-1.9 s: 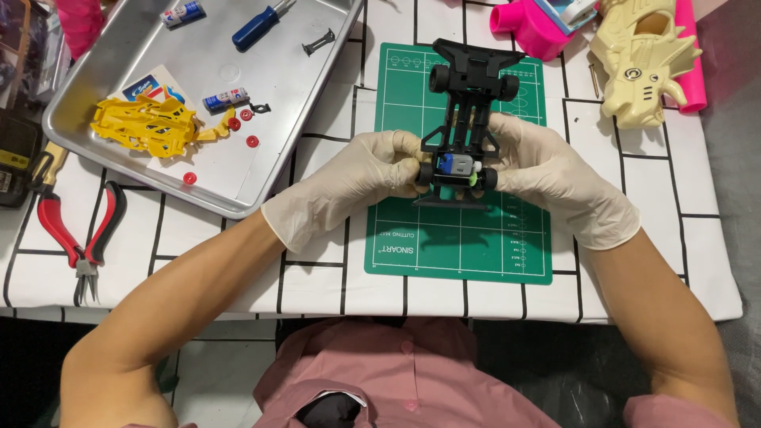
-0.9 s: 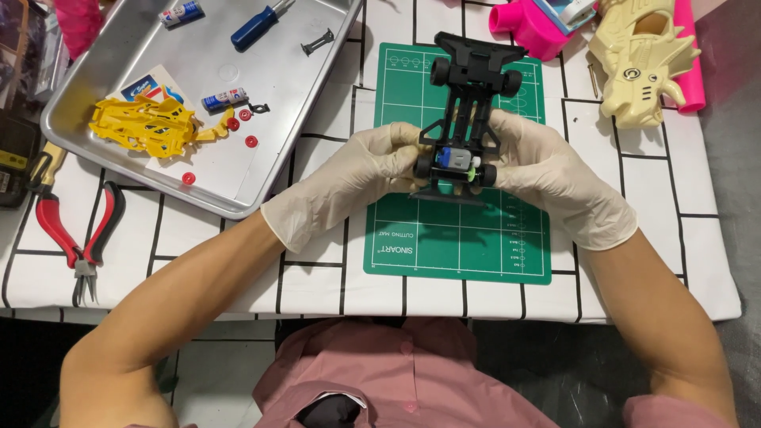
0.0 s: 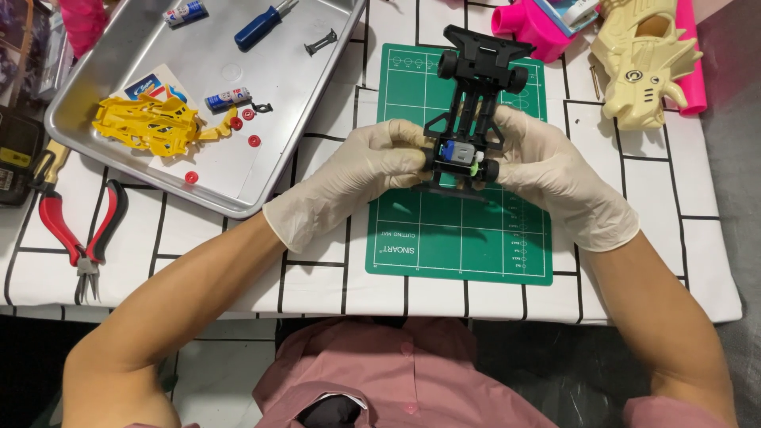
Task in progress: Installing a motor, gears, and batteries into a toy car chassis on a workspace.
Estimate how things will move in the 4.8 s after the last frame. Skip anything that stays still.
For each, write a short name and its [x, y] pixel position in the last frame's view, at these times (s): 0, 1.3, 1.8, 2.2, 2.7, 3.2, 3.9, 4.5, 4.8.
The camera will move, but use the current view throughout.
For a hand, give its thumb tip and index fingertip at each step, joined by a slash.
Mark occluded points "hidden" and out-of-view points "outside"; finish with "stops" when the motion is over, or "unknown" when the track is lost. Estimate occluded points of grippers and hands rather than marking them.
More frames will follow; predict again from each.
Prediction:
left hand: [424, 161]/[424, 148] [422, 169]/[427, 143] [422, 166]/[427, 139] [424, 160]/[429, 136] [417, 149]/[426, 142] [415, 145]/[416, 146] [420, 151]/[414, 150] [422, 152]/[422, 143] [426, 159]/[422, 149]

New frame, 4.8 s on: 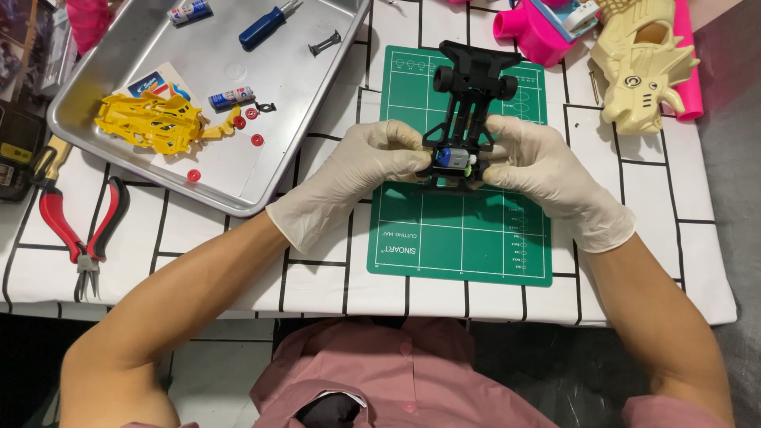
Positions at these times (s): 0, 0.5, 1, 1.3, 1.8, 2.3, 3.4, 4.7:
black toy car chassis: [465, 119] [465, 114] [460, 115] [461, 113] [460, 119] [458, 126] [450, 144] [452, 144]
left hand: [429, 160]/[425, 150] [433, 163]/[424, 143] [433, 163]/[421, 138] [437, 164]/[428, 139] [438, 166]/[430, 141] [441, 177]/[433, 148] [440, 182]/[428, 176] [440, 178]/[430, 139]
right hand: [478, 177]/[465, 117] [473, 171]/[462, 112] [469, 169]/[457, 111] [471, 165]/[461, 109] [470, 162]/[461, 115] [466, 186]/[461, 123] [439, 179]/[445, 141] [463, 155]/[465, 141]

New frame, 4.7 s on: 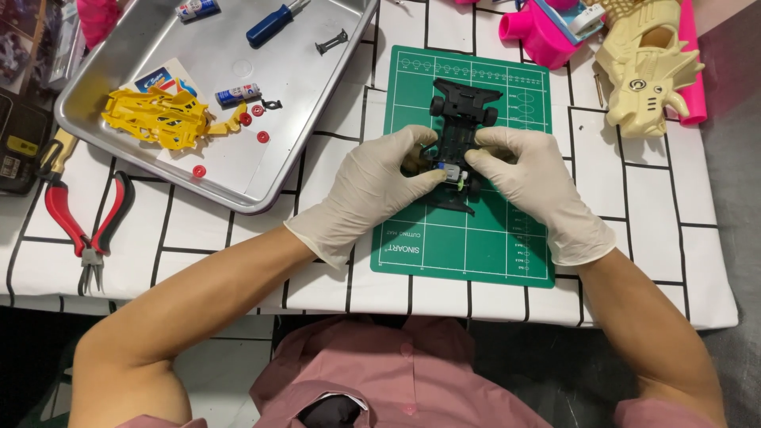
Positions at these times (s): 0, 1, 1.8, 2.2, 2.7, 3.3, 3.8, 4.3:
blue and white AA battery: [238, 94] [238, 94] [248, 84] [349, 61] [450, 150] [459, 149] [451, 141] [467, 140]
left hand: [443, 177]/[434, 139] [360, 83]/[376, 112] [229, 87]/[253, 81] [332, 62]/[355, 52] [441, 156]/[445, 143] [447, 155]/[456, 143] [457, 144]/[446, 117] [457, 204]/[460, 141]
right hand: [466, 156]/[469, 142] [479, 145]/[475, 138] [481, 145]/[475, 140] [495, 132]/[489, 124] [497, 133]/[489, 122] [478, 154]/[480, 140] [461, 161]/[457, 156] [472, 143]/[474, 137]

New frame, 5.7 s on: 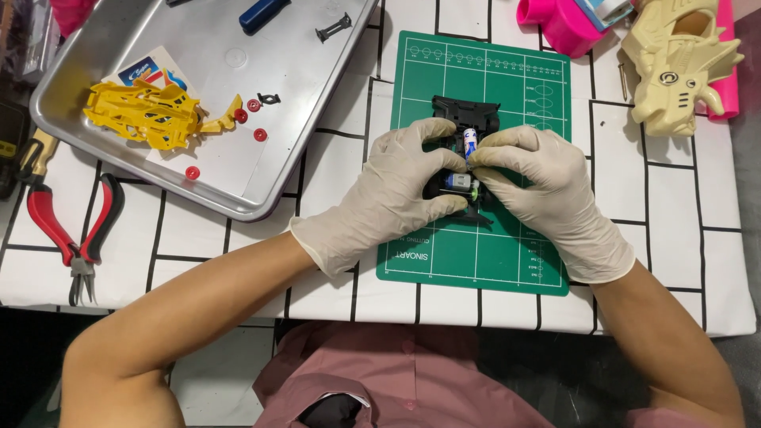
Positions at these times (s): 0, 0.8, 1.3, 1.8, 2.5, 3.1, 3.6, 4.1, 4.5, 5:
blue and white AA battery: [177, 1] [177, 1] [177, 1] [177, 1] [177, 1] [177, 1] [177, 1] outside [335, 58] [473, 136]
left hand: [464, 202]/[463, 165] [463, 196]/[462, 162] [464, 195]/[461, 163] [464, 199]/[460, 147] [466, 198]/[474, 140] [444, 131]/[438, 106] outside outside outside [460, 145]/[466, 130]
right hand: [469, 162]/[472, 161] [478, 156]/[478, 163] [477, 158]/[478, 166] [476, 158]/[473, 163] [490, 156]/[479, 155] [494, 166]/[466, 154] [493, 156]/[469, 160] [493, 159]/[469, 161] [500, 154]/[475, 155] [485, 157]/[501, 128]

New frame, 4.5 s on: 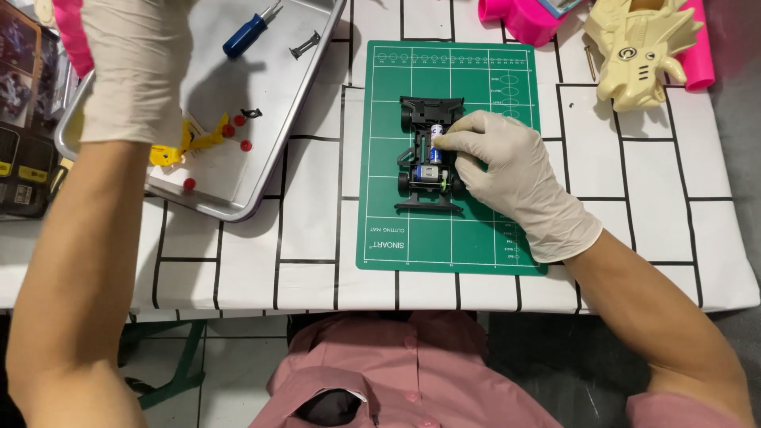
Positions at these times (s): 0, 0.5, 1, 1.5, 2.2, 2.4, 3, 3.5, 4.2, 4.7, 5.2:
blue and white AA battery: [287, 71] [418, 126] [453, 114] [457, 117] [454, 124] [454, 129] [443, 147] [441, 150] [426, 167] [412, 172] [419, 156]
left hand: [268, 21]/[272, 18] [415, 138]/[412, 122] [431, 211]/[422, 144] [431, 209]/[423, 167] [430, 208]/[424, 172] [429, 208]/[426, 171] [429, 217]/[430, 165] [419, 213]/[425, 171] [414, 213]/[414, 180] [412, 205]/[409, 178] [410, 205]/[410, 178]
right hand: [464, 144]/[439, 148] [442, 147]/[450, 118] [468, 126]/[473, 106] [476, 124]/[480, 100] [473, 125]/[472, 102] [472, 129]/[474, 100] [460, 141]/[460, 124] [456, 148]/[460, 130] [441, 159]/[445, 145] [412, 201]/[415, 148] [419, 176]/[425, 138]

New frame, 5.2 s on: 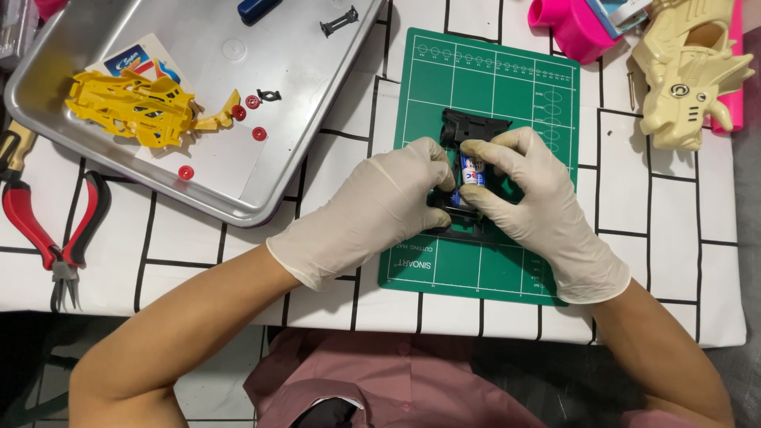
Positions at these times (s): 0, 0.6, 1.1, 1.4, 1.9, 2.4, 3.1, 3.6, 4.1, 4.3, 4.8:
left hand: [441, 217]/[444, 188] [444, 218]/[455, 186] [444, 215]/[456, 187] [444, 213]/[456, 188] [449, 215]/[458, 187] [447, 225]/[452, 168] [448, 222]/[453, 169] [448, 223]/[454, 171] [469, 186]/[445, 146] [474, 170]/[440, 117] [486, 186]/[463, 132]
right hand: [456, 188]/[469, 147] [468, 172]/[472, 153] [469, 172]/[474, 163] [471, 170]/[475, 162] [468, 171]/[474, 165] [468, 170]/[474, 167] [465, 169]/[472, 166] [466, 172]/[472, 168] [476, 174]/[472, 172] [474, 177]/[481, 166] [474, 182]/[498, 176]

